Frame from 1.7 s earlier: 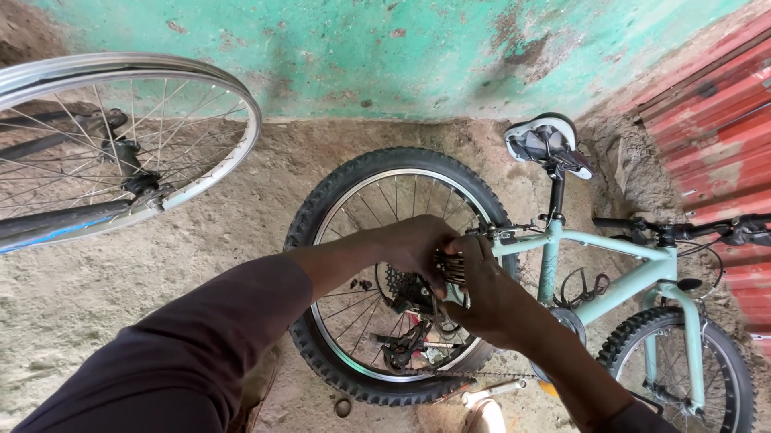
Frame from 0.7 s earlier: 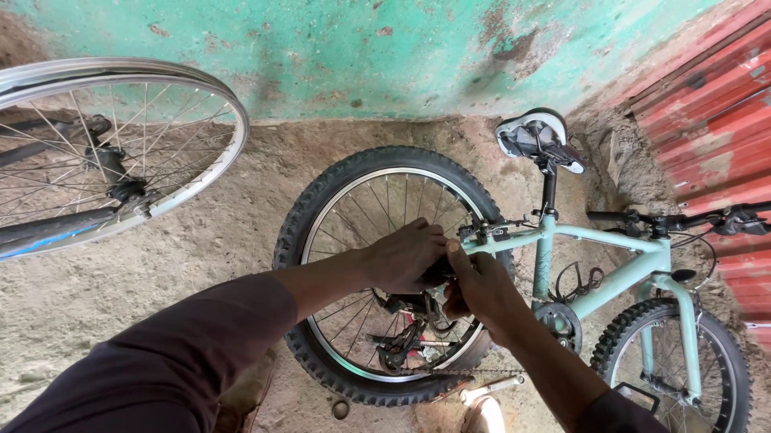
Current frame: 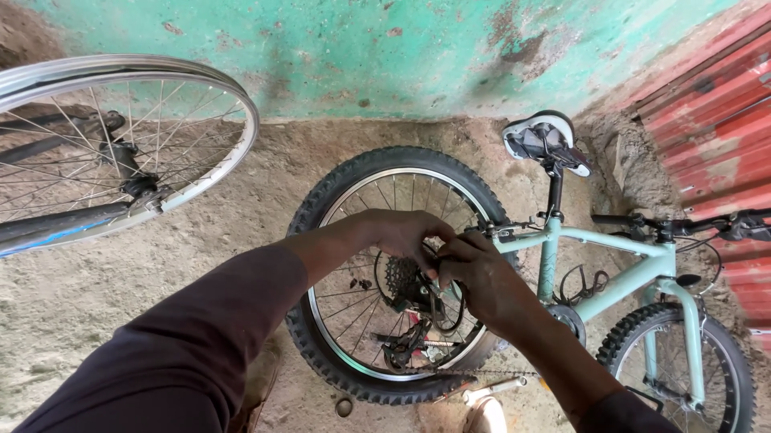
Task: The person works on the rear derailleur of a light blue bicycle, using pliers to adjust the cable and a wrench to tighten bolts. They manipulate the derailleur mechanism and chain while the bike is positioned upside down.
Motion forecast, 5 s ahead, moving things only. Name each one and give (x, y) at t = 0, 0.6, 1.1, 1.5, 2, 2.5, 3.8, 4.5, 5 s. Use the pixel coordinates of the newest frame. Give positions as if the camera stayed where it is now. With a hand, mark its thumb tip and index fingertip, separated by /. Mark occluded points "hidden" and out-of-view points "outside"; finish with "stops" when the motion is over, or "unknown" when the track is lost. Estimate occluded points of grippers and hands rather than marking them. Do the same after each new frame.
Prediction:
folding hex key multi-tool: (441, 260) (458, 262) (452, 263) (458, 265) (452, 267) (445, 268) (456, 261) (457, 257) (451, 272)
left hand: (435, 285)/(433, 260) (446, 295)/(452, 245) (432, 284)/(464, 245) (444, 274)/(459, 254) (437, 273)/(451, 258) (449, 280)/(436, 272) (451, 283)/(439, 255) (446, 290)/(444, 261) (435, 297)/(438, 244)
right hand: (453, 267)/(444, 286) (451, 261)/(464, 269) (455, 257)/(459, 264) (442, 274)/(469, 257) (446, 279)/(456, 254) (454, 262)/(478, 258) (437, 278)/(456, 262) (451, 300)/(461, 234) (432, 274)/(434, 268)

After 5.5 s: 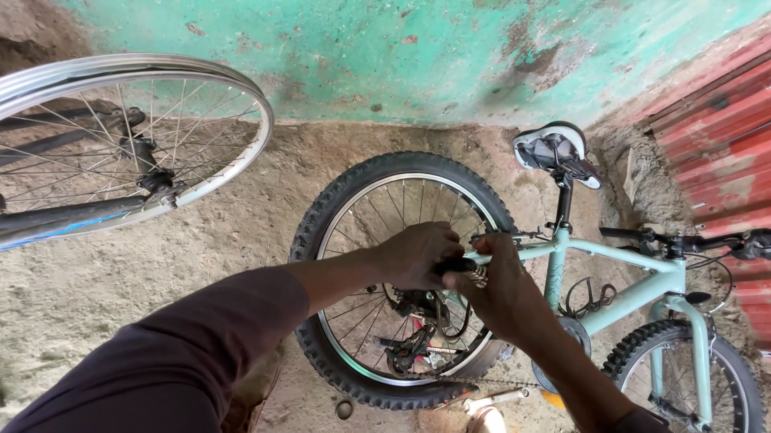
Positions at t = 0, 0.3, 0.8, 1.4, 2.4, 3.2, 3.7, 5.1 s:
folding hex key multi-tool: (464, 269) (465, 270) (455, 260) (455, 268) (447, 265) (455, 283) (487, 274) (526, 270)
left hand: (468, 286)/(443, 270) (458, 290)/(453, 263) (445, 299)/(446, 263) (440, 299)/(452, 254) (436, 302)/(431, 273) (435, 272)/(438, 262) (447, 283)/(437, 265) (447, 217)/(449, 215)
right hand: (449, 280)/(481, 250) (455, 267)/(468, 266) (455, 301)/(449, 292) (453, 277)/(452, 261) (447, 280)/(441, 286) (457, 283)/(449, 275) (497, 281)/(485, 261) (520, 278)/(534, 269)

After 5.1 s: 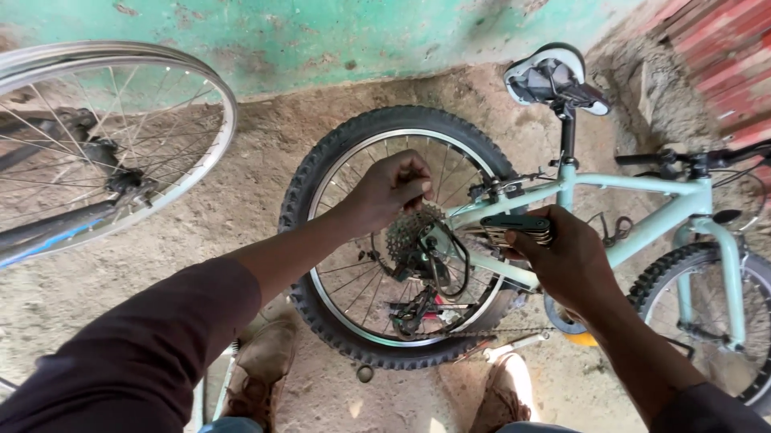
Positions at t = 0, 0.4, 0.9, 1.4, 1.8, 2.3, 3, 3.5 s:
folding hex key multi-tool: (516, 227) (499, 239) (494, 237) (479, 235) (487, 237) (480, 232) stops
left hand: (427, 182)/(429, 180) (425, 193)/(427, 184) (309, 147)/(299, 147) (260, 264)/(280, 250) (351, 141)/(347, 136) (465, 242)/(460, 221) (461, 243)/(467, 226) (453, 237)/(460, 227)
right hand: (509, 238)/(524, 226) (489, 249)/(502, 238) (489, 249)/(498, 238) (475, 246)/(481, 243) (481, 250)/(490, 225) (474, 240)/(481, 216) (481, 229)/(485, 215) (480, 230)/(491, 216)

